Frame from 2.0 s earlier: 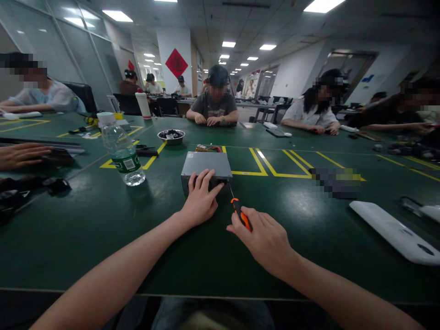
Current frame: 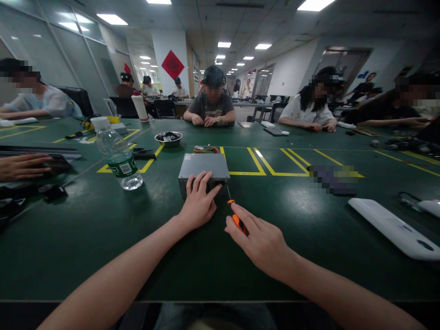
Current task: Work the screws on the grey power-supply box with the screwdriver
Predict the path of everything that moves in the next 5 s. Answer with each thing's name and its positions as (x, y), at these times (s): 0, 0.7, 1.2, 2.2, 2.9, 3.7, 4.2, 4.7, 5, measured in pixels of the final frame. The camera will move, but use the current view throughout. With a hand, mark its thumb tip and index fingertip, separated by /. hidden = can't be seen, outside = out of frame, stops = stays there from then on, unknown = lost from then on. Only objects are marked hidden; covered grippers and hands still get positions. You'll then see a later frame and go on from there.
orange and black screwdriver: (234, 211) (238, 209) (236, 212) (234, 213) (238, 210) (243, 206) (237, 216) stops
right hand: (234, 229)/(228, 221) (238, 225)/(233, 219) (241, 232)/(225, 223) (237, 232)/(227, 224) (229, 234)/(234, 217) (246, 213)/(242, 200) (232, 210)/(236, 217) (233, 207)/(226, 213) (230, 206)/(230, 214)

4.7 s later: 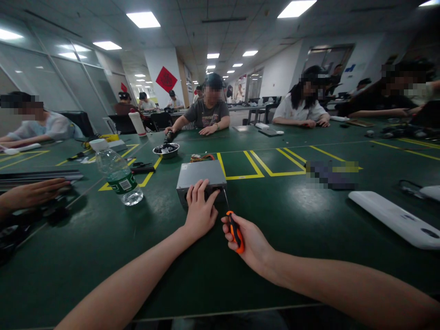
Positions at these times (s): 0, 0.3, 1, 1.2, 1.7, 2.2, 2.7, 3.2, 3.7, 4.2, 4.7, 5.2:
left hand: (212, 206)/(219, 192) (211, 207)/(219, 192) (212, 206)/(219, 191) (212, 207)/(219, 192) (211, 206)/(219, 192) (212, 206)/(219, 192) (212, 207)/(220, 192) (212, 207)/(223, 191) (213, 206)/(223, 191) (213, 206)/(223, 190) (216, 208)/(227, 193) (214, 209)/(215, 201)
right hand: (232, 213)/(225, 220) (228, 213)/(228, 221) (228, 213)/(227, 222) (231, 212)/(223, 221) (228, 214)/(226, 221) (226, 216)/(229, 221) (229, 214)/(227, 219) (234, 213)/(226, 219) (235, 210)/(229, 217) (234, 209)/(227, 216) (226, 211)/(218, 221) (223, 211)/(216, 221)

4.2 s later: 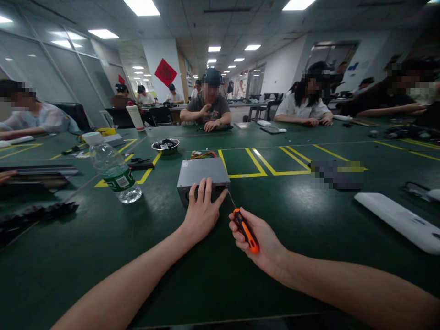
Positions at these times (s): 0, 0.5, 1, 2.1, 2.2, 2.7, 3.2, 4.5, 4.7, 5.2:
orange and black screwdriver: (241, 220) (231, 224) (228, 223) (229, 222) (229, 222) (228, 224) stops
left hand: (216, 206)/(227, 190) (218, 208)/(230, 193) (217, 210)/(218, 201) (213, 211)/(216, 204) (214, 210)/(216, 204) (213, 210)/(215, 204) (214, 208)/(215, 202) (213, 206)/(215, 201) (211, 201)/(215, 192) (208, 194)/(213, 183)
right hand: (239, 210)/(231, 218) (231, 212)/(222, 223) (227, 212)/(220, 222) stops

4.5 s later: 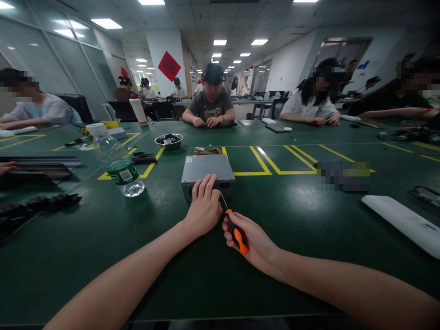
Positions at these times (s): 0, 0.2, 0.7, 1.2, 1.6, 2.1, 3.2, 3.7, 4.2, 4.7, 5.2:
orange and black screwdriver: (232, 221) (231, 222) (229, 222) (229, 222) (230, 222) (235, 225) (243, 223) stops
left hand: (217, 203)/(219, 198) (216, 198)/(220, 189) (212, 191)/(218, 179) (214, 187)/(216, 178) (214, 187)/(216, 178) (214, 186)/(216, 178) (220, 199)/(229, 187) stops
right hand: (228, 213)/(226, 219) (230, 212)/(224, 220) (230, 212)/(222, 220) (229, 213)/(222, 221) (228, 212)/(223, 220) (232, 215)/(229, 225) (239, 212)/(236, 222) (236, 214)/(238, 218) (239, 213)/(236, 216) (241, 212)/(232, 216) (243, 213)/(232, 217)

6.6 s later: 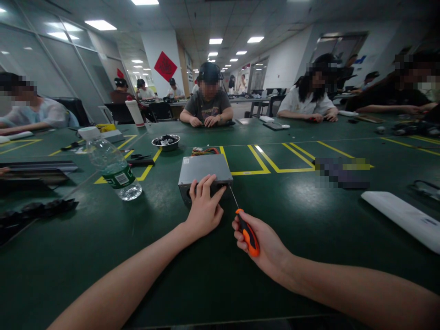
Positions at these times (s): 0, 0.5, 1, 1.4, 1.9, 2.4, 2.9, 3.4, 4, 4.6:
orange and black screwdriver: (243, 222) (243, 221) (244, 221) (251, 223) (253, 222) (252, 223) (254, 222) (254, 221) (257, 218) (251, 224)
left hand: (217, 205)/(226, 189) (218, 204)/(226, 189) (193, 176)/(180, 162) (199, 180)/(195, 170) (226, 205)/(233, 194) (229, 204)/(233, 189) (225, 204)/(234, 189) (228, 205)/(235, 191) stops
right hand: (239, 213)/(236, 220) (240, 212)/(237, 219) (242, 211)/(238, 219) (249, 213)/(245, 222) (250, 212)/(247, 221) (248, 211)/(246, 222) (248, 212)/(246, 217) (250, 211)/(248, 217) (254, 207)/(248, 216) (246, 213)/(241, 226)

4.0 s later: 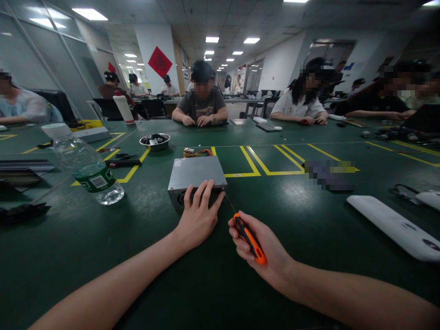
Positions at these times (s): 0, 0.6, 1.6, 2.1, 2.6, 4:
orange and black screwdriver: (242, 226) (235, 233) (226, 230) (225, 231) (216, 235) (222, 231)
left hand: (215, 211)/(225, 194) (214, 212)/(224, 196) (202, 207)/(206, 201) (202, 207)/(205, 201) (201, 208)/(205, 201) (202, 211)/(217, 198)
right hand: (239, 213)/(232, 225) (231, 220)/(224, 235) (223, 218)/(217, 231) (218, 219)/(217, 231) (210, 225)/(209, 230) (218, 221)/(219, 227)

